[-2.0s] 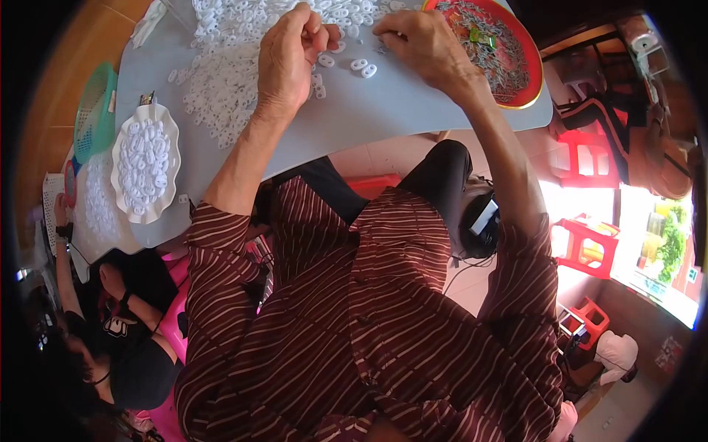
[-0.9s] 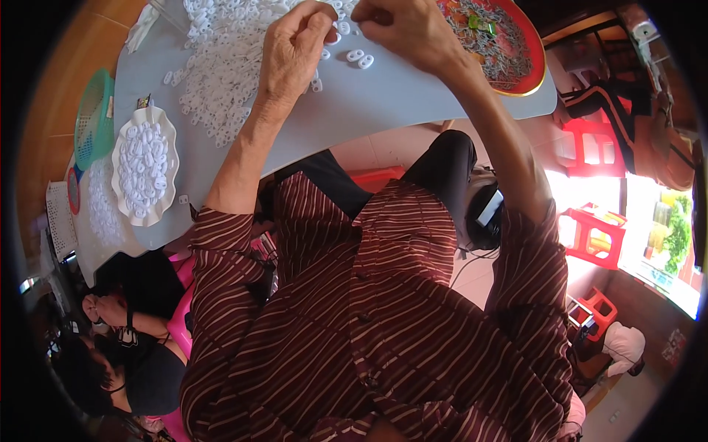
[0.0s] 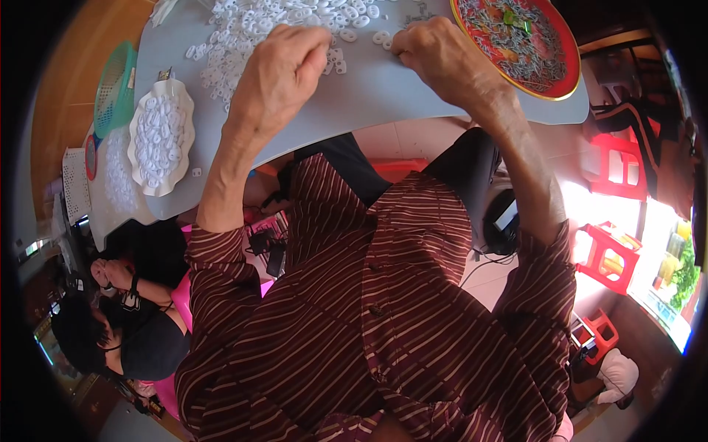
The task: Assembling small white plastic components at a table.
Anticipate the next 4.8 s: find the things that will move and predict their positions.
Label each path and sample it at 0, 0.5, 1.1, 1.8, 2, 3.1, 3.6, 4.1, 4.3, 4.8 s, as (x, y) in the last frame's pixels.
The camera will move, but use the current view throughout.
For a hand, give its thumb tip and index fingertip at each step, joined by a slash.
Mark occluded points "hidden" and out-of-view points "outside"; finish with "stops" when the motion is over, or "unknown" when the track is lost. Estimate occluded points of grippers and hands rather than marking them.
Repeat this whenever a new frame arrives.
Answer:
small white square plastic insert: hidden hidden hidden (345, 47) (362, 46) (392, 42) (395, 43) (393, 45) (392, 51) (397, 46)
left hand: (320, 50)/(324, 41) (331, 66)/(344, 51) (319, 66)/(335, 51) (337, 61)/(332, 56) (362, 49)/(364, 51) (390, 44)/(395, 45) (392, 48)/(395, 49) stops
right hand: (413, 50)/(410, 50) (407, 44)/(413, 42) (404, 60)/(400, 47) (403, 57)/(402, 49) (398, 51)/(396, 42) (410, 40)/(411, 24) (410, 43)/(404, 43) (403, 41)/(400, 49) stops

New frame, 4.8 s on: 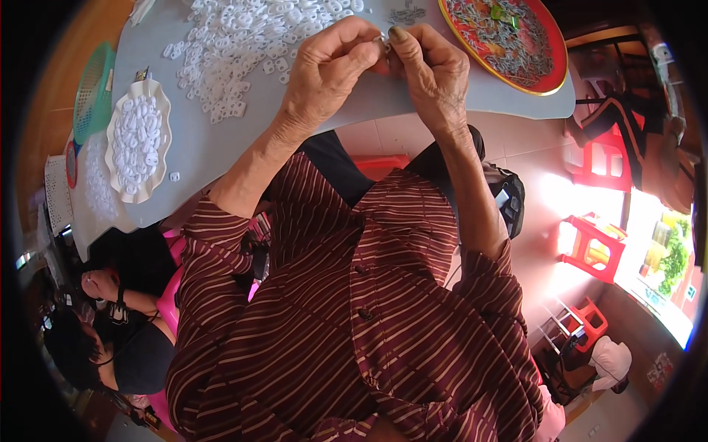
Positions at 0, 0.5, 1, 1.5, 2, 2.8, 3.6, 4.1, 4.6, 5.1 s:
white oval plastic shell: hidden hidden hidden hidden (377, 7) (387, 32) (387, 38) (389, 40) (388, 53) (393, 46)
left hand: (376, 48)/(381, 47) (377, 48)/(385, 42) (361, 5)/outside (352, 10)/outside (363, 3)/(369, 3) (382, 22)/(390, 10) (377, 34)/(370, 29) (381, 37)/(374, 30) (380, 39)/(371, 54) (380, 46)/(376, 54)
right hand: (391, 37)/(389, 46) (391, 40)/(390, 46) (396, 34)/(392, 38) (388, 40)/(389, 43) (398, 37)/(403, 20) (389, 47)/(394, 24) (374, 56)/(388, 32) (376, 55)/(391, 34) (376, 63)/(394, 51) (396, 49)/(390, 41)

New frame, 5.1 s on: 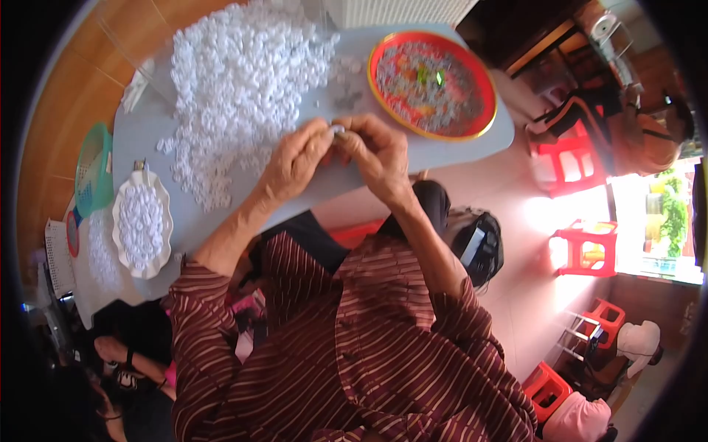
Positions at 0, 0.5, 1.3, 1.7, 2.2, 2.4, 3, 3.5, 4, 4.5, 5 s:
small white square plastic insert: hidden hidden hidden hidden hidden hidden hidden (298, 144) (308, 142) (306, 147) (327, 160)
left hand: (327, 133)/(327, 140) (364, 179)/(357, 174) (365, 217)/(359, 208) (329, 200)/(325, 200) (315, 186)/(312, 191) (313, 181)/(314, 188) (307, 176)/(311, 182) (293, 150)/(291, 135) (301, 145)/(301, 140) (295, 142)/(307, 140) (317, 156)/(326, 151)
right hand: (340, 133)/(335, 127) outside (296, 125)/(299, 125) (298, 127)/(300, 124) (298, 127)/(288, 121) (296, 130)/(290, 123) (292, 136)/(290, 129) (304, 133)/(302, 135) (318, 133)/(313, 143) (317, 144)/(313, 142) (330, 128)/(330, 122)

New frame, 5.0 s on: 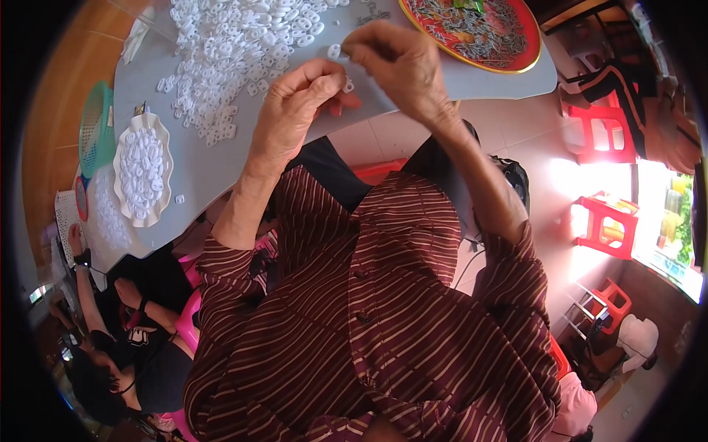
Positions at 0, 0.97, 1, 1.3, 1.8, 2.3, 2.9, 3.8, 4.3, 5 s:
small white square plastic insert: (347, 85) (344, 72) (346, 71) (350, 70) (359, 71) (358, 71) (359, 72) (361, 72) (364, 69) hidden
left hand: (335, 80)/(347, 76) (332, 71)/(337, 68) (333, 70)/(338, 68) (339, 65)/(346, 70) (348, 63)/(355, 68) (348, 64)/(357, 69) (349, 66)/(353, 72) (351, 71)/(356, 70) (353, 71)/(359, 66) (344, 52)/(350, 35)
right hand: (351, 49)/(352, 44) (373, 48)/(369, 38) (371, 53)/(365, 43) (368, 48)/(363, 49) (370, 59)/(366, 41) (371, 66)/(368, 42) (366, 64)/(362, 58) (364, 62)/(364, 63) (364, 60)/(361, 56) (375, 51)/(370, 48)

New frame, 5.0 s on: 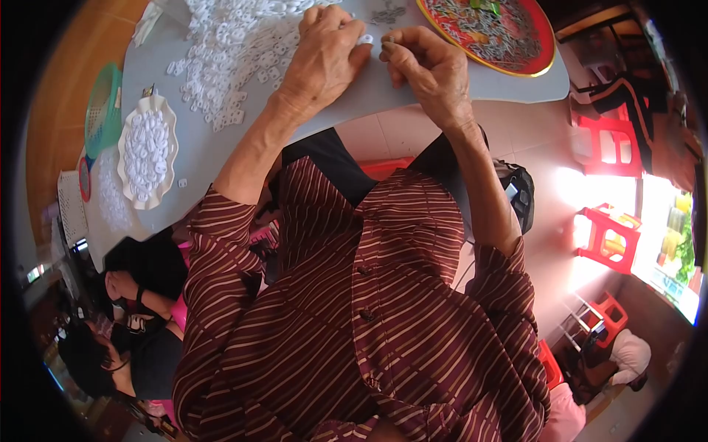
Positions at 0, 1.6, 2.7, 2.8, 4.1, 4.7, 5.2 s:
white oval plastic shell: hidden (385, 37) (385, 54) (385, 58) hidden hidden hidden
left hand: (359, 46)/(365, 30) (381, 35)/(376, 41) (377, 42)/(368, 55) (377, 45)/(367, 59) (408, 93)/(397, 94) (417, 111)/(410, 101) (400, 110)/(396, 108)
right hand: (390, 46)/(386, 44) (388, 51)/(388, 28) (378, 63)/(385, 52) (377, 66)/(385, 56) outside (340, 15)/(334, 12) (336, 21)/(325, 17)

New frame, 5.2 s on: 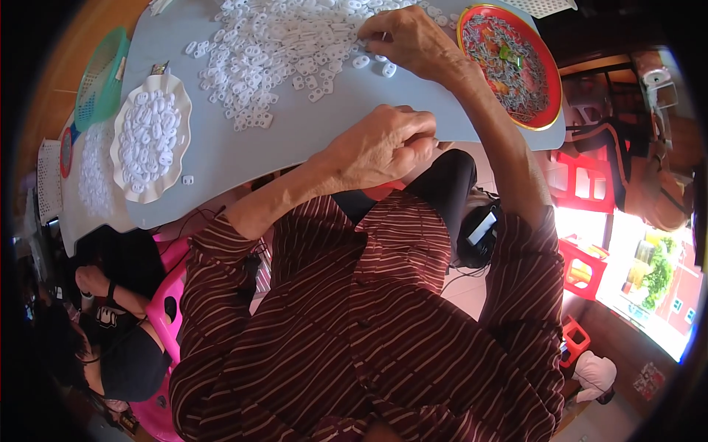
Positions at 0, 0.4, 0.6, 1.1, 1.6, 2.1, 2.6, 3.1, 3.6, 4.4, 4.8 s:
small white square plastic insert: hidden hidden hidden (364, 42) (388, 60) (400, 72) (385, 86) (388, 89) (388, 89) (388, 83) (407, 88)
left hand: (428, 145)/(424, 142) (412, 117)/(403, 123) (398, 97)/(386, 110) (355, 48)/(353, 58) (382, 54)/(388, 67) (399, 71)/(394, 77) (385, 89)/(381, 93) (389, 93)/(387, 96) (388, 93)/(386, 96) (386, 82)/(386, 90) (406, 85)/(403, 91)
right hand: (375, 41)/(364, 34) (371, 39)/(369, 35) (370, 38)/(365, 34) (377, 46)/(370, 44) (402, 65)/(393, 51) (407, 74)/(401, 71) (447, 25)/(444, 21) (432, 26)/(435, 29) (434, 22)/(434, 20) (410, 68)/(406, 62) (424, 77)/(419, 68)

